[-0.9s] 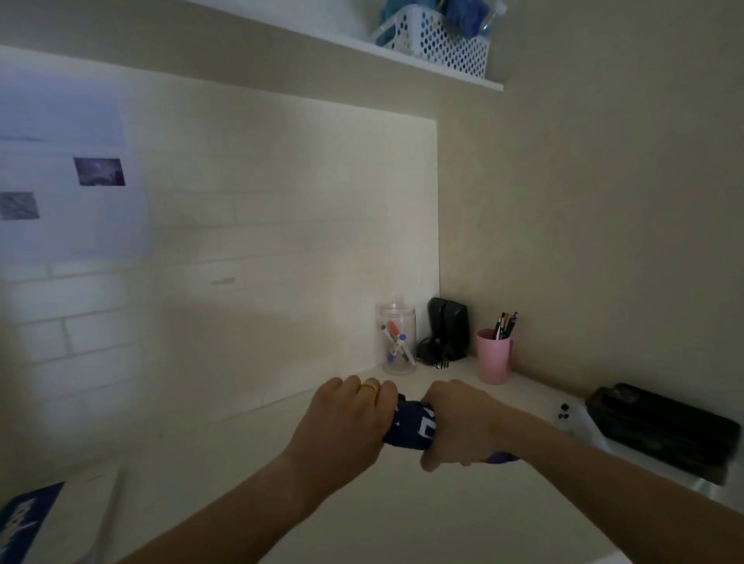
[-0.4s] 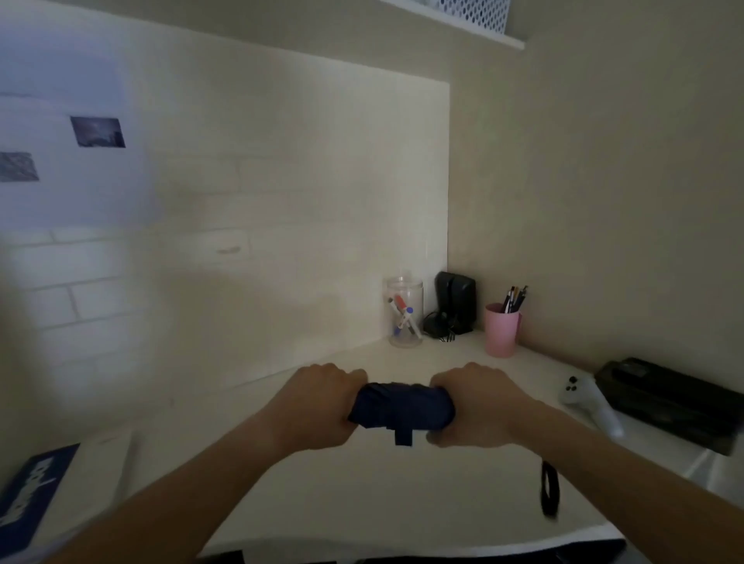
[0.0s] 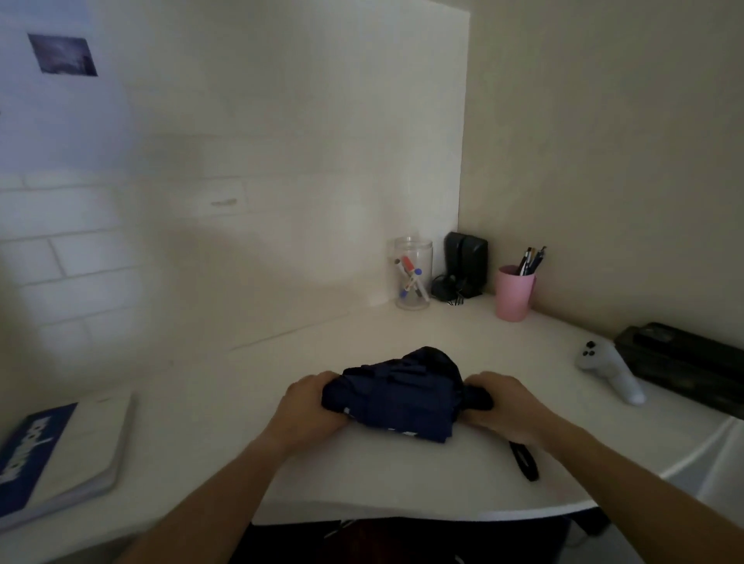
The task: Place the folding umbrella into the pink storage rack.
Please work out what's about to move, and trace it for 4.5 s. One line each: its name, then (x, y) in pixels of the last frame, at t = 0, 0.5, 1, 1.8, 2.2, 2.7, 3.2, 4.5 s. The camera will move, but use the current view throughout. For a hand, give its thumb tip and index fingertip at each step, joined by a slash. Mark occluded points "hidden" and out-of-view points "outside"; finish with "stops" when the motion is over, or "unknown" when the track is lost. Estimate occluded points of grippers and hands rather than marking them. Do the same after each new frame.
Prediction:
navy blue folding umbrella: (405, 395) (395, 391) (385, 380) (438, 365) (415, 432) (370, 410) (346, 410) (352, 405)
left hand: (346, 415)/(349, 395) (354, 407)/(339, 405) (346, 355)/(346, 366) (341, 344)/(357, 355) (330, 343)/(343, 348) (346, 319)/(351, 303) (346, 297)/(358, 286) (346, 295)/(358, 283)
right hand: (457, 417)/(472, 409) (362, 444)/(364, 359) (389, 387)/(384, 372) (394, 392)/(400, 377) (396, 370)/(389, 363) (392, 365)/(382, 355) (403, 375)/(385, 368) (362, 362)/(384, 343)

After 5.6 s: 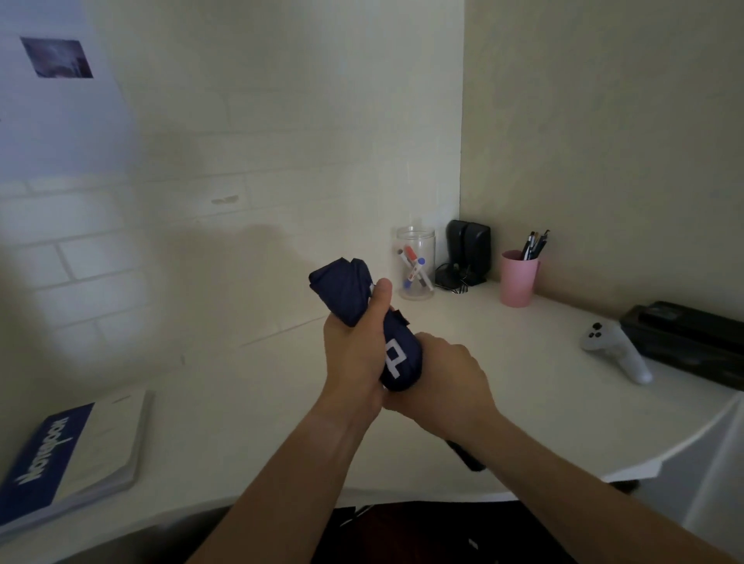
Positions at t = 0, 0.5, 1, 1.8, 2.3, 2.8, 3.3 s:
navy blue folding umbrella: (395, 355) (407, 350) (471, 395) (559, 379) outside outside outside
left hand: (390, 286)/(386, 304) (378, 276)/(373, 296) (410, 373)/(391, 386) (472, 385)/(456, 351) outside outside outside
right hand: (382, 392)/(399, 366) (394, 391)/(397, 352) (488, 443)/(504, 430) (675, 429)/(667, 388) outside outside outside

